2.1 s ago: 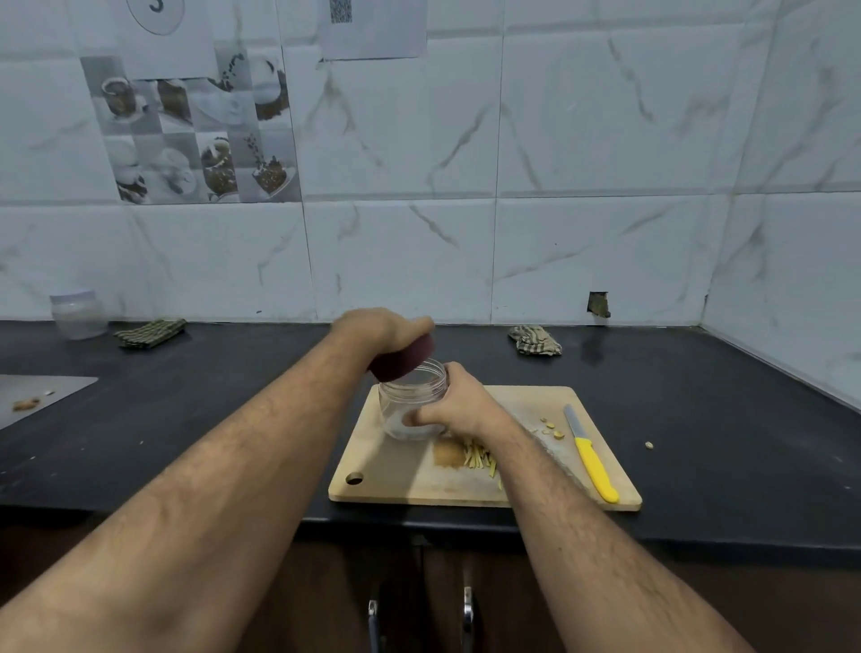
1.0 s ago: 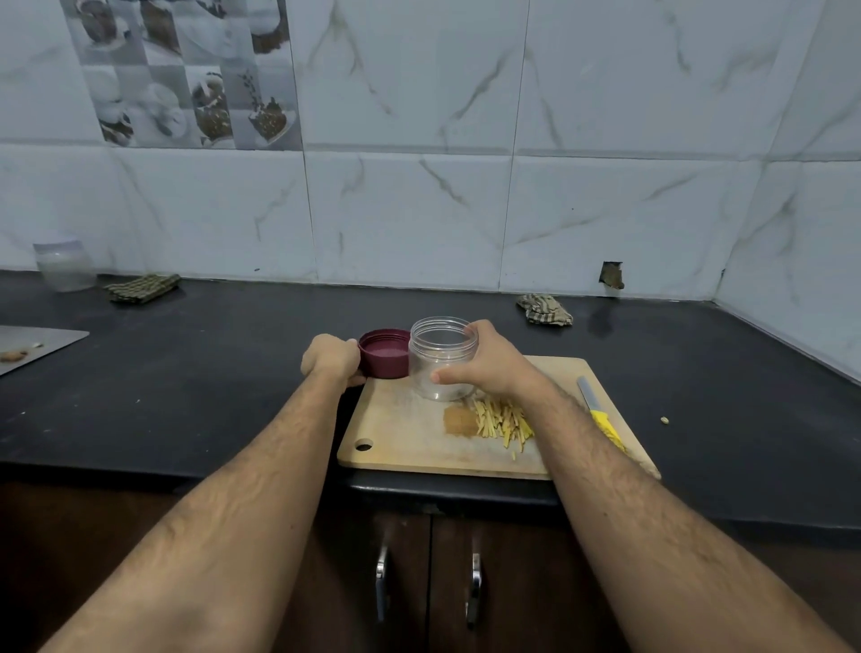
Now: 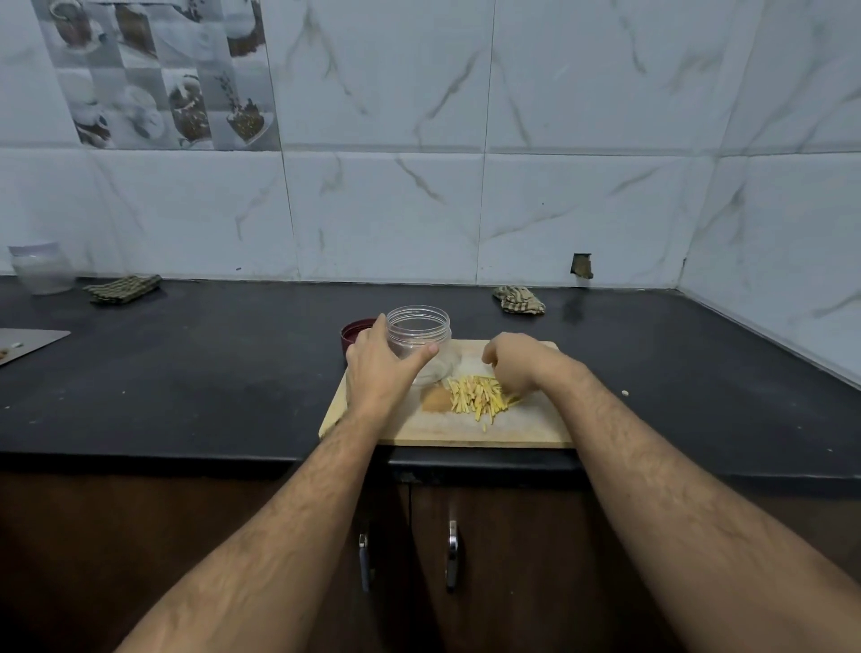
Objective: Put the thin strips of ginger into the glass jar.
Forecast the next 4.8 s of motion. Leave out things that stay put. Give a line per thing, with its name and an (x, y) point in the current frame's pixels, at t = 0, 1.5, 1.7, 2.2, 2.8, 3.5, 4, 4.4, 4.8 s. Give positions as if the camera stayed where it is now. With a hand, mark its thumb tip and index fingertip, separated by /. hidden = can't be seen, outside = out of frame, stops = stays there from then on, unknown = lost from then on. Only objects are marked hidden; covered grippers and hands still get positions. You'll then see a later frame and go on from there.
large bunch of ginger strips: (480, 396) (485, 356) (487, 360) (431, 298) (427, 367) stops
right hand: (514, 366)/(487, 362) (484, 361)/(486, 357) (485, 365)/(484, 360) (433, 306)/(434, 298) (414, 320)/(419, 309) (468, 374)/(464, 391) (476, 383)/(469, 394) (513, 372)/(504, 384) (519, 380)/(514, 392)

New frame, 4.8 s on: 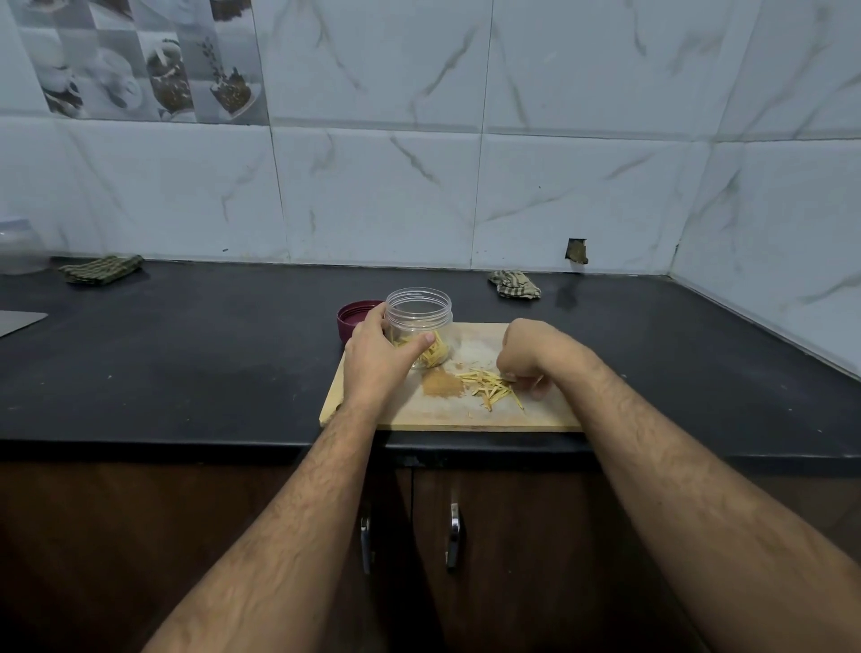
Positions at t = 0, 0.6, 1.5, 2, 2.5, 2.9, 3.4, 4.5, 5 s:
small bunch of ginger strips: (488, 386) (480, 386) (483, 386) (477, 386) (471, 386) (471, 383) (440, 285) hidden hidden
right hand: (521, 364)/(515, 376) (461, 416)/(484, 372) (503, 404)/(470, 358) (484, 399)/(466, 379) (483, 385)/(482, 380) (482, 388)/(483, 377) (454, 289)/(454, 291) (496, 385)/(509, 384) (480, 389)/(474, 384)

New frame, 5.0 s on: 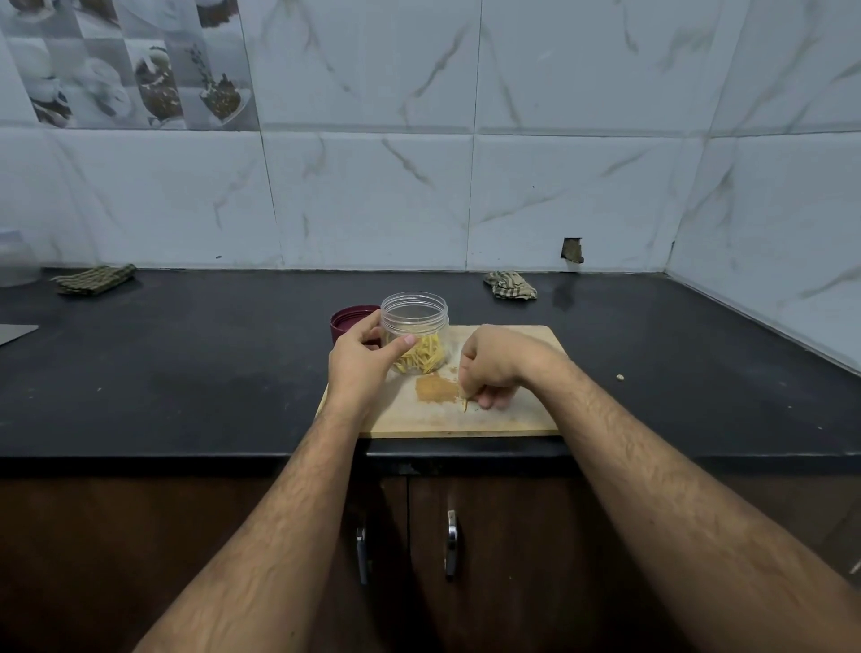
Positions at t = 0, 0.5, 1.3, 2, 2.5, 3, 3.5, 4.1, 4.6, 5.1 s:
maroon jar lid: (351, 323) (351, 323) (351, 323) (361, 329) (362, 322) (393, 285) (414, 298) stops
left hand: (417, 338)/(396, 311) (417, 337)/(395, 310) (390, 321)/(373, 315) (338, 313)/(334, 340) (349, 315)/(339, 322) (399, 295)/(385, 263) (411, 311)/(425, 283) (414, 311)/(431, 292) (413, 309)/(428, 292) (410, 311)/(421, 295)
right hand: (475, 393)/(469, 388) (468, 393)/(470, 395) (432, 286)/(422, 294) (414, 363)/(461, 294) (402, 362)/(431, 323) (403, 365)/(435, 326) (406, 369)/(420, 326) stops

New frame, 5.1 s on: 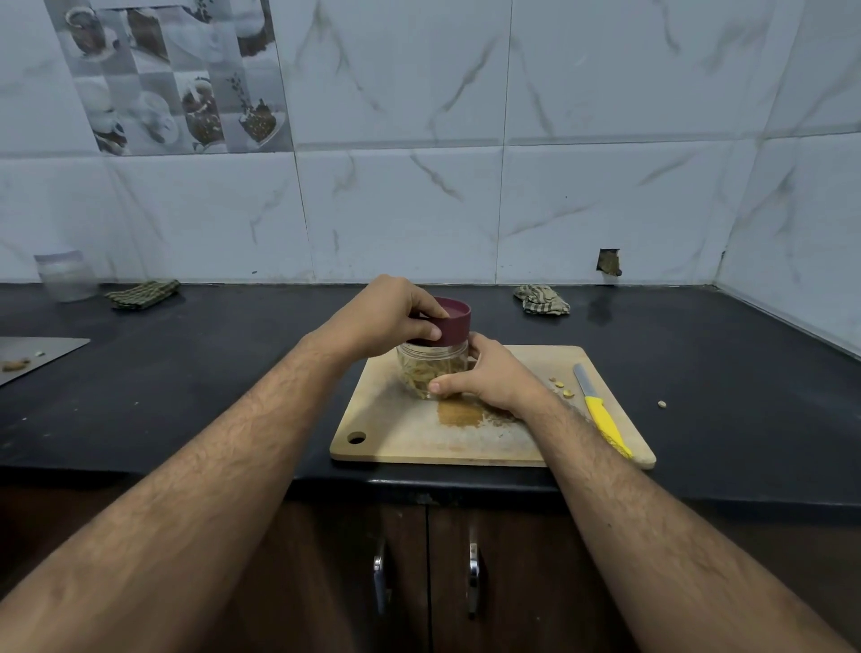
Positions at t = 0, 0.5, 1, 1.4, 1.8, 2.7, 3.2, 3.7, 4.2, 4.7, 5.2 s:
left hand: (432, 331)/(444, 315) (448, 334)/(450, 306) (433, 320)/(416, 285) (408, 289)/(392, 297) (430, 298)/(409, 304) (437, 351)/(419, 296) (467, 339)/(421, 276) (470, 342)/(413, 276) (448, 335)/(391, 278) (452, 347)/(400, 273) (445, 343)/(395, 288)

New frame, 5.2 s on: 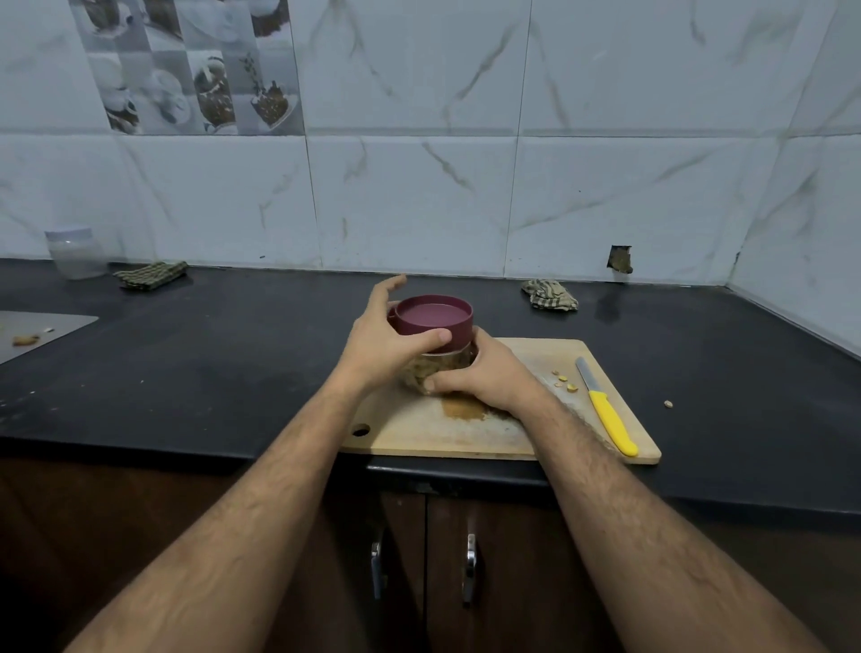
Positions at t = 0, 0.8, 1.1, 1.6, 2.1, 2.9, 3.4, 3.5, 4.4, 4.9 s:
clear glass jar: (436, 361) (436, 360) (438, 359) (440, 359) (436, 357) (435, 361) (459, 315) (460, 304) stops
maroon jar lid: (435, 322) (436, 320) (436, 320) (438, 319) (435, 321) (437, 323) (459, 279) (462, 271) (458, 273) (456, 276)
left hand: (451, 334)/(402, 276) (465, 332)/(389, 265) (468, 331)/(394, 265) (465, 334)/(419, 272) (455, 341)/(392, 284) (403, 305)/(422, 339) (425, 269)/(446, 297) (429, 262)/(448, 287) (435, 268)/(441, 276) (426, 263)/(427, 271)
right hand: (423, 386)/(443, 337) (423, 385)/(443, 336) (423, 386)/(443, 338) (426, 386)/(442, 335) (421, 388)/(439, 335) (456, 351)/(462, 333) (478, 307)/(482, 294) (480, 296)/(484, 286) (473, 294)/(474, 285) (489, 291)/(502, 273)

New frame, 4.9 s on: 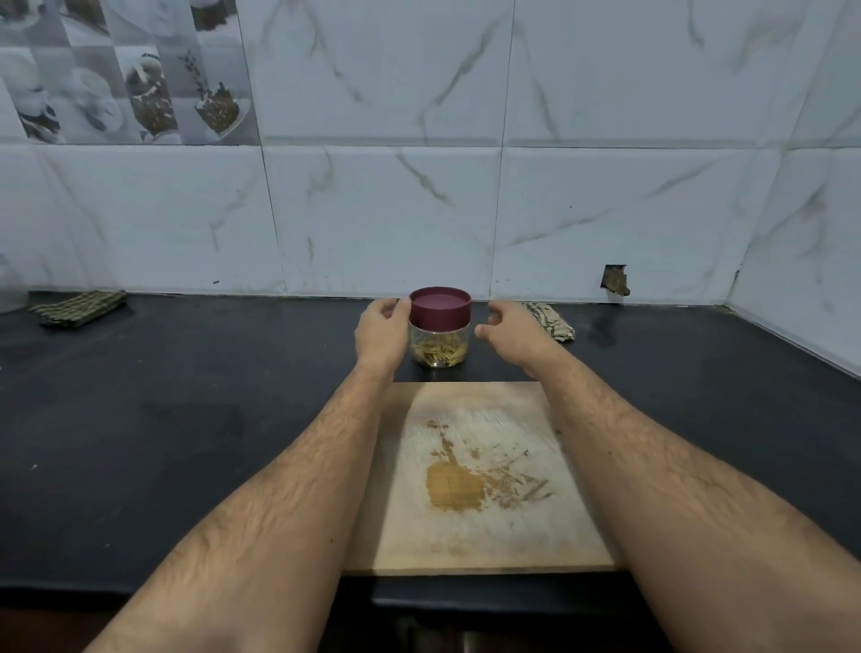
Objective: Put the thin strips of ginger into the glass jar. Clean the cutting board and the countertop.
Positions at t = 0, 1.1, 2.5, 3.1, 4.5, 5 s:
wooden cutting board: (479, 469) (479, 469) (487, 468) (515, 478) outside outside
yellow-handled knife: hidden (606, 433) (617, 430) (711, 428) outside outside
left hand: (403, 297)/(405, 304) (432, 415)/(432, 419) (373, 414)/(335, 426) (381, 415)/(344, 446) outside outside
right hand: (478, 327)/(491, 303) (615, 427)/(623, 438) (631, 436)/(633, 446) (683, 450)/(702, 459) outside outside

